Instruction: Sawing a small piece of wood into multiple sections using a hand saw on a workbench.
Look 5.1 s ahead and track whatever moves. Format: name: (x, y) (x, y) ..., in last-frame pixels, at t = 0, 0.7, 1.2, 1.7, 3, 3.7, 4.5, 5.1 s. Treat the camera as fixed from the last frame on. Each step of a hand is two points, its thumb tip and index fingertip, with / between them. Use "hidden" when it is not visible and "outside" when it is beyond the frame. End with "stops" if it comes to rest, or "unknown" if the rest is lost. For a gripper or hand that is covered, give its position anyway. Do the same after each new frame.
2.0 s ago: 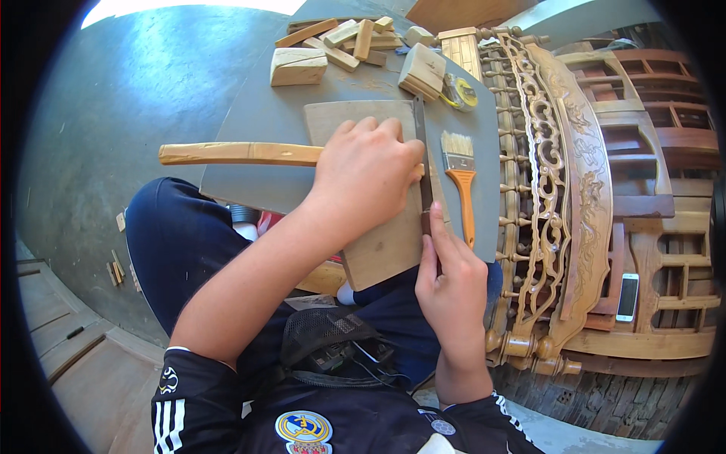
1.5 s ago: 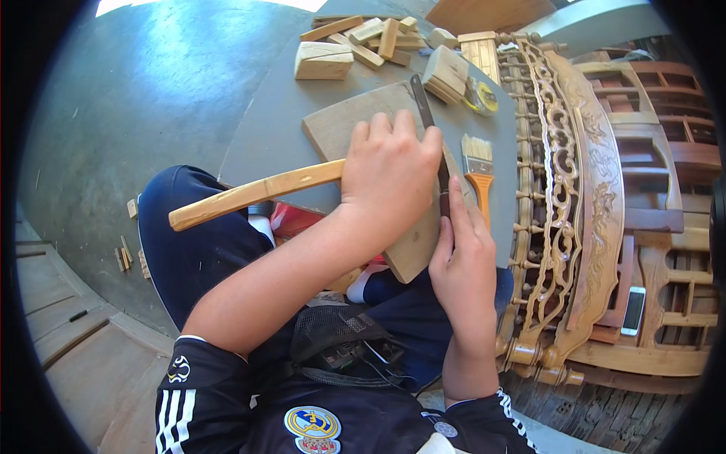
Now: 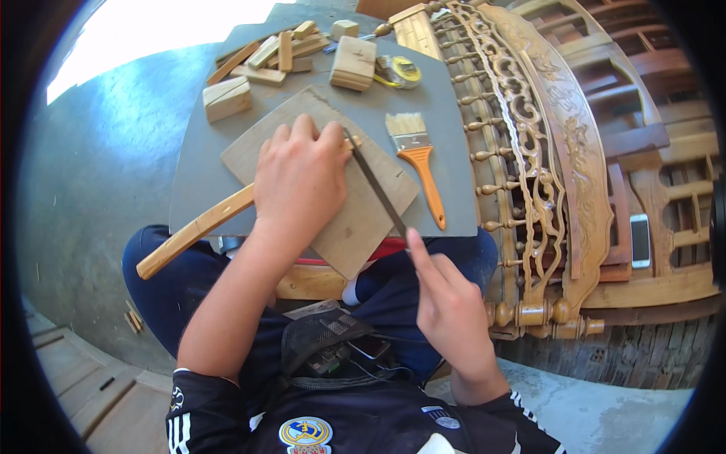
small hand saw with thin dark blade: (385, 200) (366, 172) (379, 180) (381, 182) (378, 174) (382, 182) (331, 157) (315, 145)
flat square wooden board: (346, 193) (342, 203) (319, 172) stops
left hand: (338, 154)/(332, 147) (323, 176)/(326, 166) (236, 287)/(237, 279) (285, 227)/(284, 221) (268, 338)/(265, 334) (291, 361)/(289, 358) (223, 270)/(218, 264) (597, 210)/(566, 176)
right hand: (419, 276)/(408, 222) (396, 248)/(383, 192) (413, 237)/(396, 190) (410, 252)/(398, 200) (405, 243)/(396, 191) (409, 254)/(401, 203) (346, 248)/(359, 186) (291, 219)/(295, 179)

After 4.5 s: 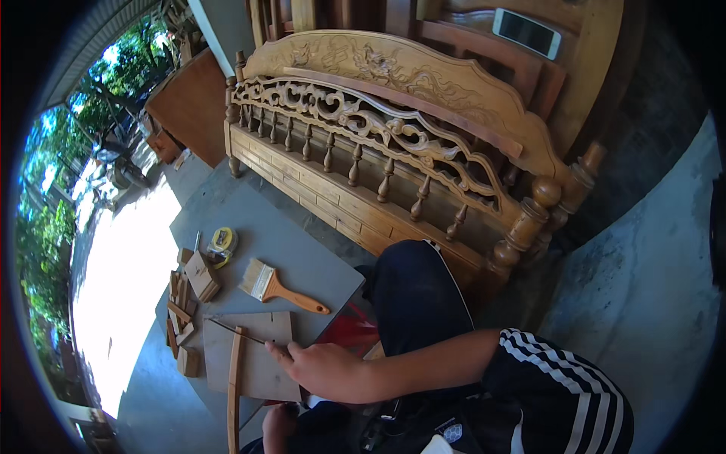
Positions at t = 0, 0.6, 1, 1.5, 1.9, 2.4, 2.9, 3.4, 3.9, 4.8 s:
small hand saw with thin dark blade: (247, 337) (239, 337) (231, 345) (221, 355) (260, 332) (275, 334) (303, 337) (284, 327) (276, 326) (296, 332)
long narrow wooden stick: (234, 392) (234, 392) (234, 392) (234, 392) (234, 392) (246, 395) (252, 388) stops
flat square wooden board: (252, 354) (252, 354) (252, 354) (252, 354) (252, 354) (278, 350) (278, 337) (301, 355) (291, 339) (284, 336)
small black rectangular device: hidden (288, 254) (463, 99) (469, 104) stops
left hand: (308, 413)/(303, 412) (265, 277)/(239, 285) (475, 95)/(460, 98) (479, 127)/(466, 116) (227, 353)/(222, 337) (255, 338)/(244, 333) (257, 329)/(250, 330) (269, 327)/(262, 327) (263, 325)/(258, 326) (261, 327)/(254, 329)
right hand: (312, 365)/(278, 331) (268, 380)/(253, 358) (243, 388)/(231, 371) (242, 398)/(230, 384) (290, 371)/(268, 348) (330, 358)/(290, 336) (369, 359)/(325, 342) (333, 349)/(298, 333) (326, 344)/(291, 329) (353, 354)/(315, 338)

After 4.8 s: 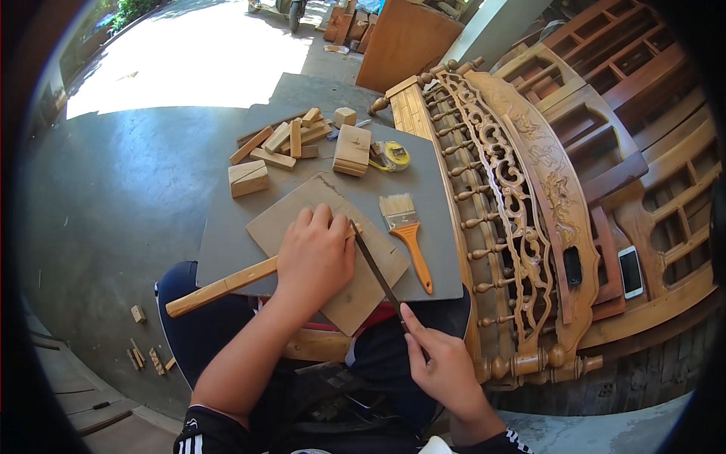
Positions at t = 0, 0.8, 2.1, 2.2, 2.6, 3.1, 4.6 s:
small hand saw with thin dark blade: (381, 278) (363, 246) (377, 282) (370, 273) (372, 272) (370, 272) (349, 230)
long narrow wooden stick: (263, 268) (264, 271) (272, 260) (270, 264) (270, 263) (275, 262) (273, 255)
flat square wooden board: (354, 267) (349, 264) (339, 269) (336, 265) (332, 264) (334, 266) (335, 260)
left hand: (347, 240)/(339, 234) (344, 238)/(334, 232) (335, 233)/(328, 224) (332, 232)/(326, 224) (329, 229)/(321, 221) (331, 230)/(322, 221) (331, 224)/(326, 214)
right hand: (406, 337)/(401, 299) (386, 299)/(378, 263) (408, 356)/(402, 312) (398, 347)/(394, 301) (391, 347)/(393, 303) (390, 344)/(388, 301) (366, 299)/(366, 256)

